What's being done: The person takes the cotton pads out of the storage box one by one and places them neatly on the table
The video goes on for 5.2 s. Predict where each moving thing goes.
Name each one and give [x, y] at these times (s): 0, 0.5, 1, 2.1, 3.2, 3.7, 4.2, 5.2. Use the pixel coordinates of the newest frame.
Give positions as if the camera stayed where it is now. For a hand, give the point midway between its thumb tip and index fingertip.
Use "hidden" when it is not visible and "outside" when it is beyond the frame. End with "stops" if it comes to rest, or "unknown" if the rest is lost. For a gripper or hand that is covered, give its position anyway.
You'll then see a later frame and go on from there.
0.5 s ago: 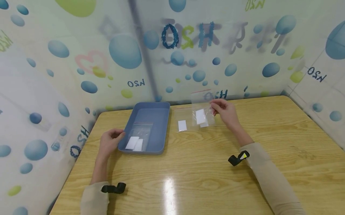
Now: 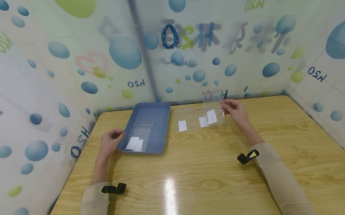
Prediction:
clear zip bag with white cotton pad: [214, 108] [220, 109] [223, 112] [225, 116] stops
right hand: [219, 104] [224, 104] [229, 105] [232, 109] [233, 110] [230, 106] [223, 104] [199, 110]

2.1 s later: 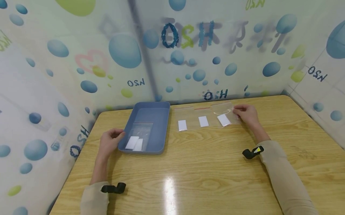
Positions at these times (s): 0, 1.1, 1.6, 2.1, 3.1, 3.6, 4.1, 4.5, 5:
right hand: [232, 109] [233, 109] [230, 106] [223, 104] [199, 110] [184, 112] [170, 116] [161, 119] [155, 121]

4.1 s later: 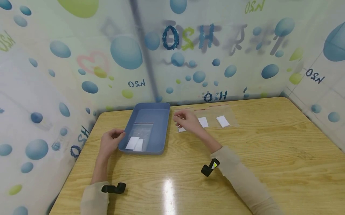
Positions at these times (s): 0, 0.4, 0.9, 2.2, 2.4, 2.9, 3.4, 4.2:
right hand: [171, 117] [162, 120] [155, 121] [148, 128] [145, 133] [142, 131] [142, 129] [146, 125]

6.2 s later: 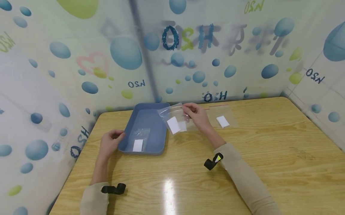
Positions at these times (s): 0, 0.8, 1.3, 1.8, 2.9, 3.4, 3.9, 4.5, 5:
clear zip bag with white cotton pad: [174, 118] [195, 113] [205, 110] [219, 110] [239, 112] [245, 113] stops
right hand: [180, 107] [201, 102] [211, 99] [224, 100] [243, 102] [248, 103] [254, 106] [252, 109] [255, 109]

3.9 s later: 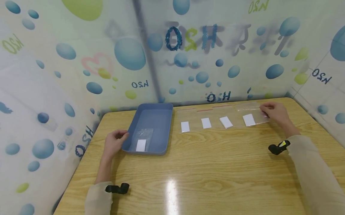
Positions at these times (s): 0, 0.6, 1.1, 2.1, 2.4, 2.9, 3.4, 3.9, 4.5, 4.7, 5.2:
right hand: [258, 107] [256, 109] [259, 109] [252, 105] [243, 104] [226, 105] [211, 106] [197, 108] [183, 112] [179, 113] [166, 118]

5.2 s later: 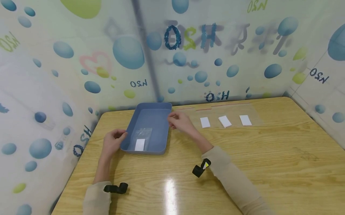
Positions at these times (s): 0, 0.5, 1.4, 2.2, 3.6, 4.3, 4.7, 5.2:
small clear zip bag with white cotton pad: [142, 139] [142, 139] [142, 139] [140, 138] [137, 135] [141, 132] [146, 129] [154, 128]
right hand: [165, 117] [157, 123] [148, 131] [143, 136] [138, 132] [142, 127] [148, 126] [157, 125]

